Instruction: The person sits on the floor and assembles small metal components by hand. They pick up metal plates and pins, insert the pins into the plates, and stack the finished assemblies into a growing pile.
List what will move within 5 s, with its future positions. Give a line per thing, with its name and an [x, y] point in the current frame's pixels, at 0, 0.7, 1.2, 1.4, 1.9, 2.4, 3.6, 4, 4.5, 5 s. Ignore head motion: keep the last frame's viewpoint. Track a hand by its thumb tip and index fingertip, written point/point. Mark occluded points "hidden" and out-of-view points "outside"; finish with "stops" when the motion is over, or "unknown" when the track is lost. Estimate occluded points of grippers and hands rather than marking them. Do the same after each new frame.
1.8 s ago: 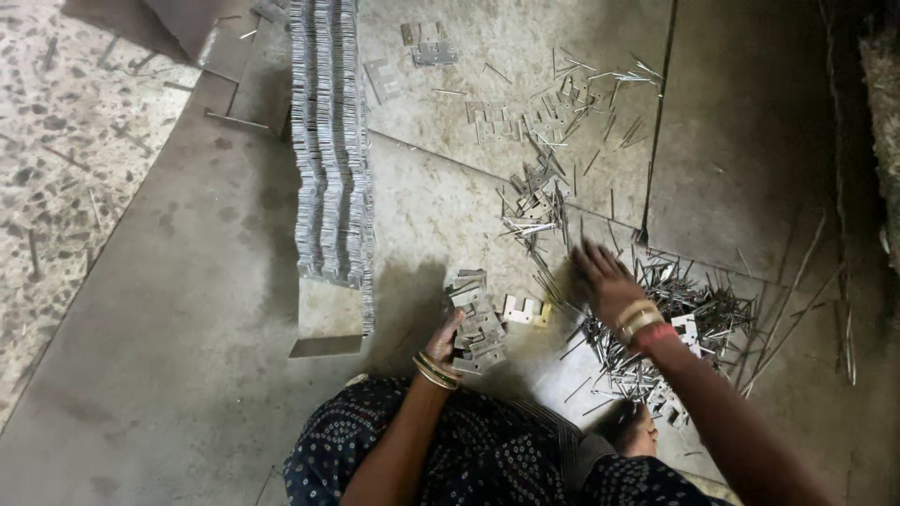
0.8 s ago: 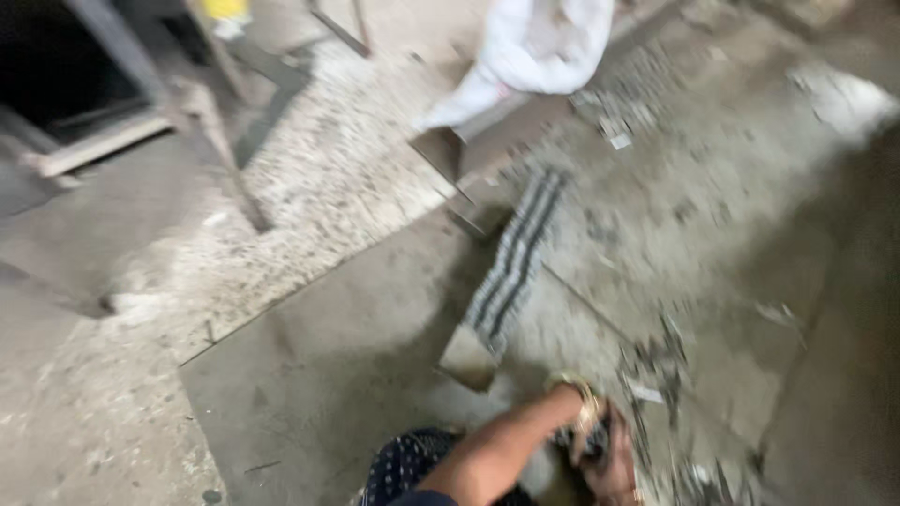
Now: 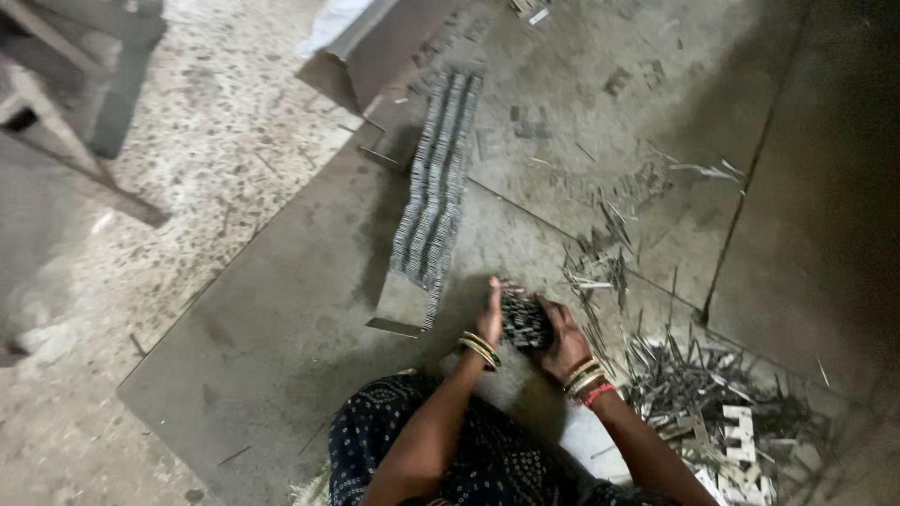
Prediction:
thick stack of E-shaped metal plates: [525, 318] [528, 330] [536, 331] [526, 333] [524, 332] [530, 327] [541, 337] [543, 348] [554, 344] [433, 297]
left hand: [501, 274]/[512, 277] [505, 277]/[530, 267] [509, 283]/[527, 278] [513, 287]/[531, 284] [503, 284]/[529, 277] [506, 283]/[536, 280] [522, 297]/[543, 287] [539, 376]/[535, 306] [533, 364]/[535, 295] [415, 323]/[418, 258]
right hand: [530, 347]/[540, 293] [530, 354]/[558, 294] [530, 357]/[562, 296] [529, 367]/[550, 304] [536, 379]/[541, 307] [547, 373]/[538, 319] [535, 368]/[563, 308] [536, 378]/[567, 314] [560, 377]/[572, 318] [445, 335]/[456, 276]

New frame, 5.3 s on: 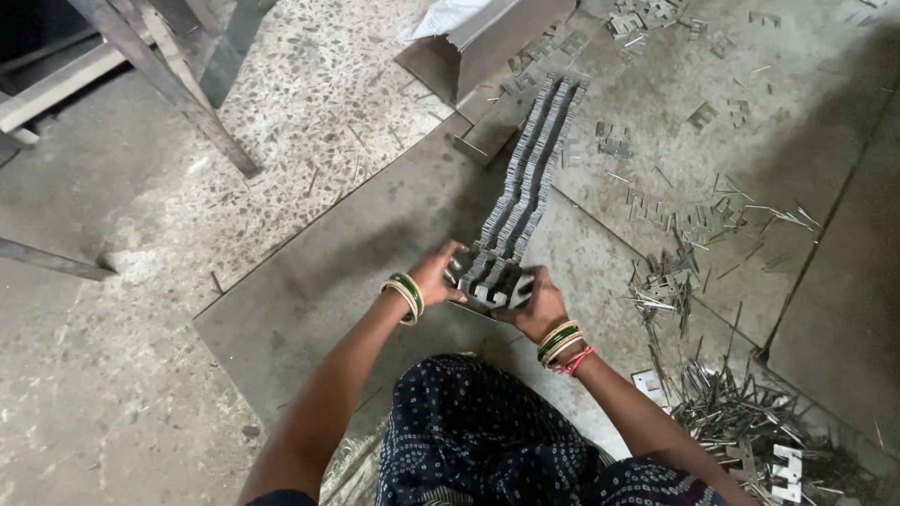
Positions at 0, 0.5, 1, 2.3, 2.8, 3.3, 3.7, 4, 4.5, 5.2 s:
E-shaped metal plate: [648, 387] [648, 387] [648, 387] [650, 386] [648, 380] [651, 376] [720, 331] [673, 292] [691, 382] [810, 378]
small handful of E-shaped metal plates: hidden hidden hidden hidden hidden hidden [654, 275] [626, 285] [662, 300] [747, 351]
small heap of thin metal pins: [662, 288] [662, 288] [662, 288] [662, 288] [662, 288] [662, 288] [662, 288] [658, 297] [678, 409] hidden
left hand: [465, 299]/[465, 250] [469, 302]/[458, 229] [477, 299]/[460, 220] [473, 304]/[464, 222] [611, 358]/[611, 336] [673, 288]/[661, 268] [676, 294]/[652, 275] [644, 287]/[632, 280] [663, 299]/[664, 290] [731, 343]/[741, 334]
right hand: [495, 313]/[527, 272] [502, 317]/[513, 297] [495, 309]/[529, 259] [647, 399]/[657, 384] [652, 395]/[659, 378] [648, 399]/[650, 375] [705, 341]/[710, 328] [675, 308]/[670, 293] [711, 401]/[674, 379] [818, 393]/[824, 376]

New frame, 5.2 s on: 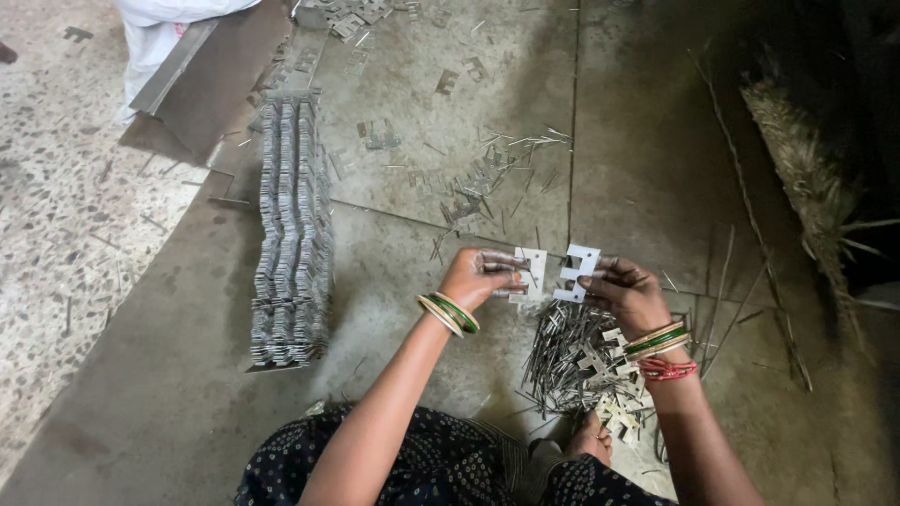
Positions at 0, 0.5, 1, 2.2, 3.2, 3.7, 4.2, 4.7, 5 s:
E-shaped metal plate: [577, 274] [620, 276] [616, 277] [465, 201] [567, 178] [573, 139] [542, 180] [559, 125] [509, 123]
small handful of E-shaped metal plates: [527, 275] [563, 290] [555, 300] [409, 297] [426, 312] [427, 324] [437, 332] [437, 328] [441, 325]
scattered shiny metal pins: [534, 139] [534, 139] [534, 139] [534, 139] [534, 139] [550, 130] [532, 182] [516, 284] [516, 284]
left hand: [513, 275]/[517, 263] [551, 293]/[555, 278] [564, 326]/[551, 279] [420, 295]/[413, 274] [431, 314]/[427, 297] [432, 326]/[431, 310] [442, 332]/[433, 314] [444, 329]/[439, 309] [444, 326]/[442, 308]
right hand: [591, 282]/[589, 265] [629, 291]/[636, 280] [622, 292]/[628, 278] [471, 210]/[461, 201] [562, 184]/[570, 180] [576, 139]/[581, 136] [549, 178]/[542, 166] [561, 120]/[568, 121] [512, 124]/[508, 114]

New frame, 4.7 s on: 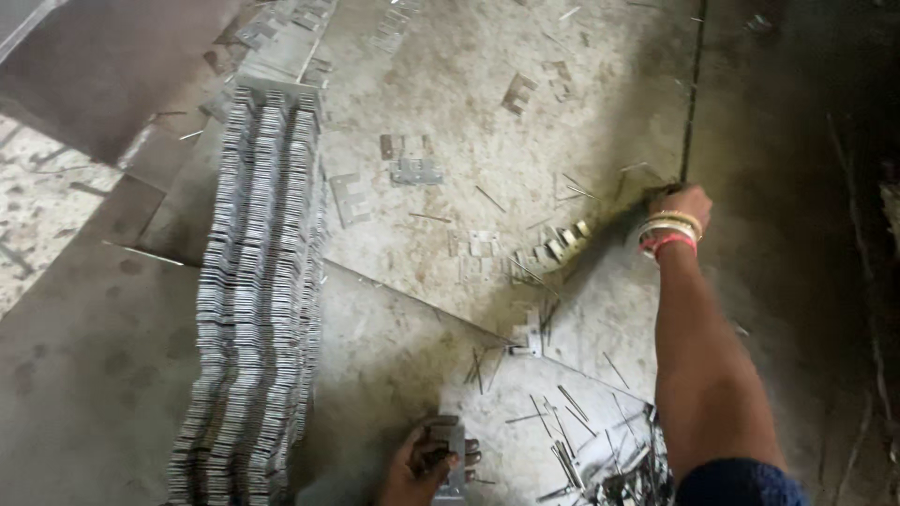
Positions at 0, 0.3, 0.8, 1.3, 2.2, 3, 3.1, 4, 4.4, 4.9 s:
E-shaped metal plate: [661, 194] [597, 180] [621, 386] [527, 492] [503, 439] [523, 438] [521, 430] [578, 462] [539, 430] [510, 495]
small handful of E-shaped metal plates: [446, 453] [454, 460] [450, 448] outside outside outside outside outside outside outside
left hand: [455, 458]/[450, 421] [460, 464]/[457, 427] [461, 449]/[435, 402] [426, 496]/[457, 483] outside/[411, 475] outside/[405, 480] outside/[400, 480] outside/[428, 497] outside/[416, 487] [398, 503]/[423, 478]
right hand: [666, 190]/[674, 192] [603, 184]/[599, 167] [635, 395]/[619, 371] outside/[521, 478] [489, 454]/[511, 420] [502, 449]/[525, 426] [514, 451]/[541, 433] [568, 470]/[569, 441] [537, 453]/[557, 437] outside/[511, 485]

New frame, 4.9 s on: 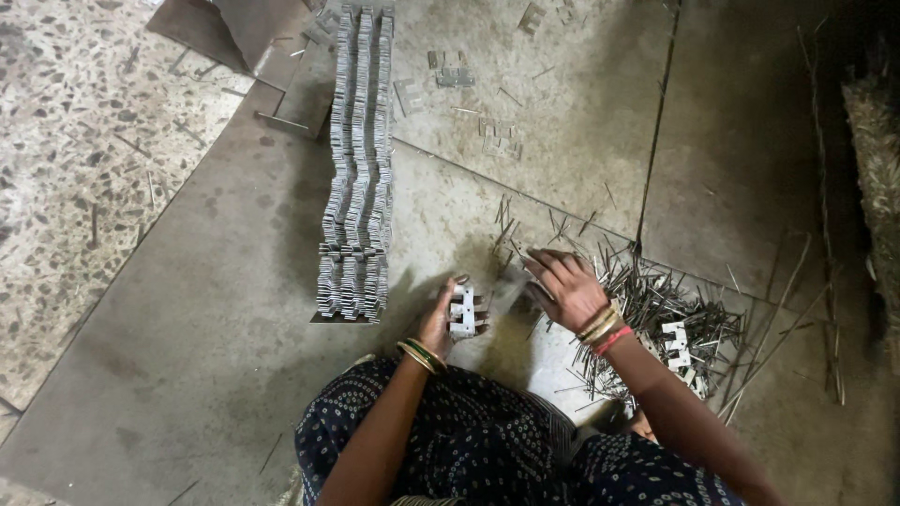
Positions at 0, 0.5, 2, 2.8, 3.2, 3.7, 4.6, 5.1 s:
E-shaped metal plate: [529, 261] [542, 263] [521, 268] [590, 220] [617, 202] [550, 211] [526, 210] [574, 313]
small handful of E-shaped metal plates: [463, 311] [460, 312] [453, 304] [451, 303] [454, 290] [454, 289] [443, 292] [447, 290]
left hand: [455, 283]/[469, 280] [465, 295]/[462, 271] [455, 288]/[449, 266] [451, 290]/[447, 268] [453, 278]/[448, 256] [453, 278]/[448, 257] [447, 287]/[438, 260] [447, 282]/[438, 255]
right hand: [529, 280]/[529, 254] [537, 268]/[542, 258] [522, 281]/[537, 254] [571, 228]/[579, 211] [610, 206]/[608, 197] [544, 220]/[541, 201] [517, 217]/[512, 201] [592, 330]/[569, 334]

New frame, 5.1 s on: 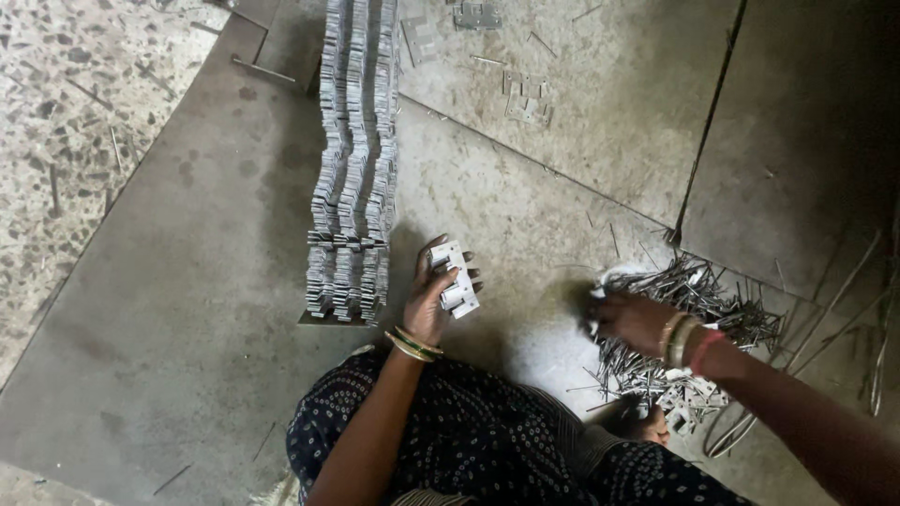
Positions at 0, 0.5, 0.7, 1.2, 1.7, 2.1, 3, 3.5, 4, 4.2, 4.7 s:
E-shaped metal plate: [593, 304] [557, 254] hidden hidden hidden hidden hidden hidden hidden hidden hidden
small handful of E-shaped metal plates: [454, 278] [475, 280] [475, 276] [472, 272] [482, 273] [478, 278] [488, 292] stops
cluster of overlapping E-shaped plates: [475, 13] [475, 13] [475, 13] outside [540, 72] [586, 270] hidden hidden hidden hidden hidden
left hand: [455, 271]/[446, 237] [445, 254]/[474, 242] [441, 250]/[480, 249] [461, 243]/[474, 238] [472, 246]/[489, 242] [470, 254]/[482, 245] [488, 272]/[497, 256] [487, 269]/[495, 252] [493, 272]/[498, 254] [490, 271]/[496, 254] [480, 262]/[495, 251]
right hand: [612, 323]/[586, 325] [554, 267]/[537, 248] [533, 250]/[523, 210] [418, 49]/[419, 2] [512, 91]/[523, 46] [662, 253]/[670, 227] [625, 287]/[625, 259] [584, 282]/[586, 262] [565, 292]/[578, 284] [544, 278]/[567, 269] [536, 284]/[547, 275]

